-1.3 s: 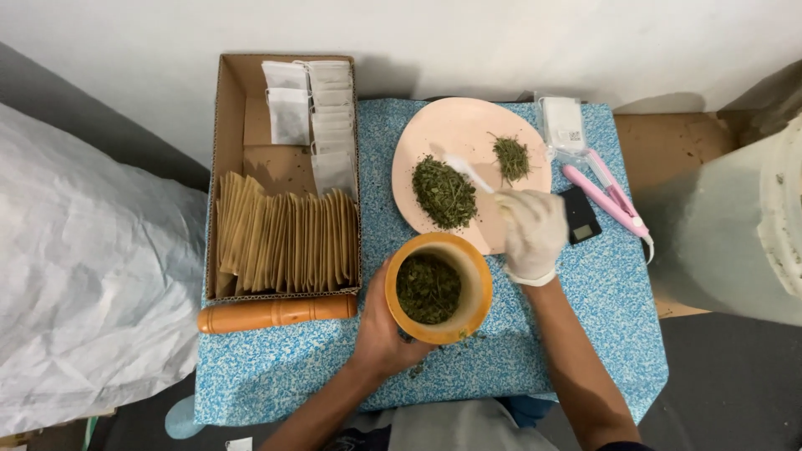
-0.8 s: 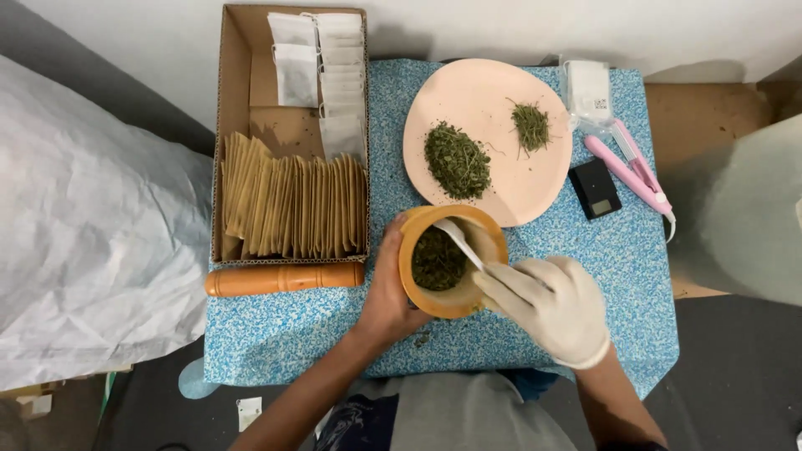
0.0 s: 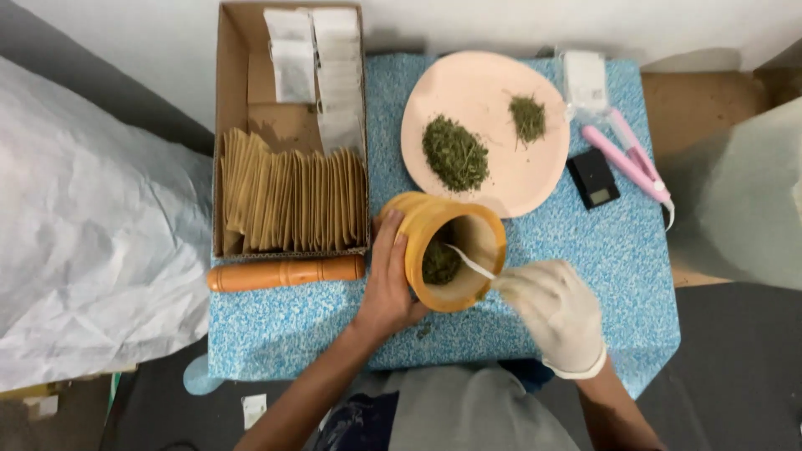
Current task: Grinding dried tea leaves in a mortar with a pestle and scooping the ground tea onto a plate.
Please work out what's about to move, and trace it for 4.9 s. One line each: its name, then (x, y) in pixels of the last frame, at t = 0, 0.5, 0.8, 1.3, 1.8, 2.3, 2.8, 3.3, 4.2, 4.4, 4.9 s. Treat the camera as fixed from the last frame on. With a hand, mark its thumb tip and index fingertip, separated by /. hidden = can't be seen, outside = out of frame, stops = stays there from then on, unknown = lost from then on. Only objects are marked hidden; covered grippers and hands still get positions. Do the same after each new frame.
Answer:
wooden mortar: (445, 251) (449, 250) (449, 253) (446, 250) (439, 244) (439, 243) (437, 244) (440, 244) (489, 145) (485, 128) (487, 117)
white plastic spoon: (474, 264) (475, 269) (484, 264) (493, 262) (500, 253) (531, 175) (497, 145) (498, 143) (583, 124) (616, 118) (626, 121)
left hand: (454, 293)/(406, 236) (460, 289)/(413, 236) (459, 291)/(407, 234) (455, 293)/(395, 217) (455, 290)/(390, 211) (454, 291)/(385, 212) (451, 289)/(390, 217) (454, 288)/(393, 215) (505, 210)/(493, 107) (474, 167)/(530, 106) (490, 136)/(526, 136)
right hand: (503, 291)/(497, 279) (516, 272)/(503, 263) (526, 265)/(512, 262) (539, 257)/(526, 258) (553, 247)/(539, 247) (589, 167)/(566, 169) (535, 144)/(520, 141) (525, 174)/(524, 164) (630, 161)/(612, 156) (657, 159)/(638, 150) (647, 157)/(638, 152)

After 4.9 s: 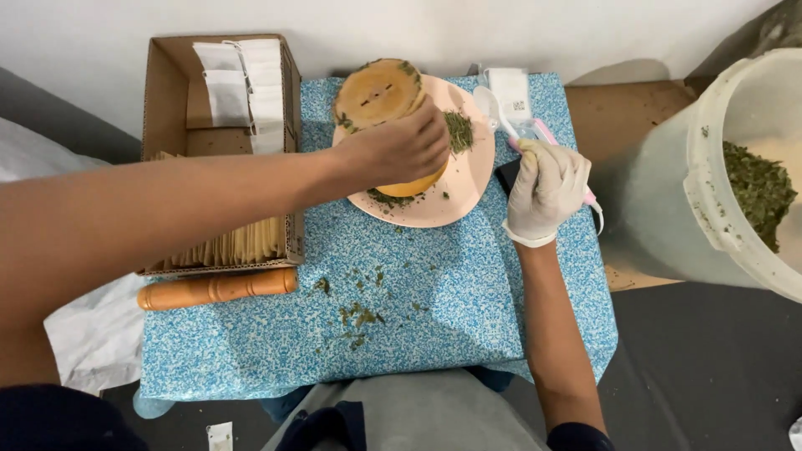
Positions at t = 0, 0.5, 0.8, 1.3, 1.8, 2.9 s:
wooden mortar: (391, 125) (398, 98) (414, 83) (388, 89) (410, 91) (353, 242)
white plastic spoon: (503, 120) (515, 131) (507, 133) (501, 147) (514, 133) (405, 262)
left hand: (398, 143)/(429, 141) (395, 115)/(449, 124) (396, 98)/(471, 116) (392, 87)/(448, 104) (387, 113)/(461, 135) (352, 312)/(293, 195)
right hand: (523, 152)/(521, 148) (554, 157)/(540, 156) (552, 162)/(536, 159) (550, 169)/(533, 162) (561, 168)/(546, 160) (505, 274)/(477, 273)

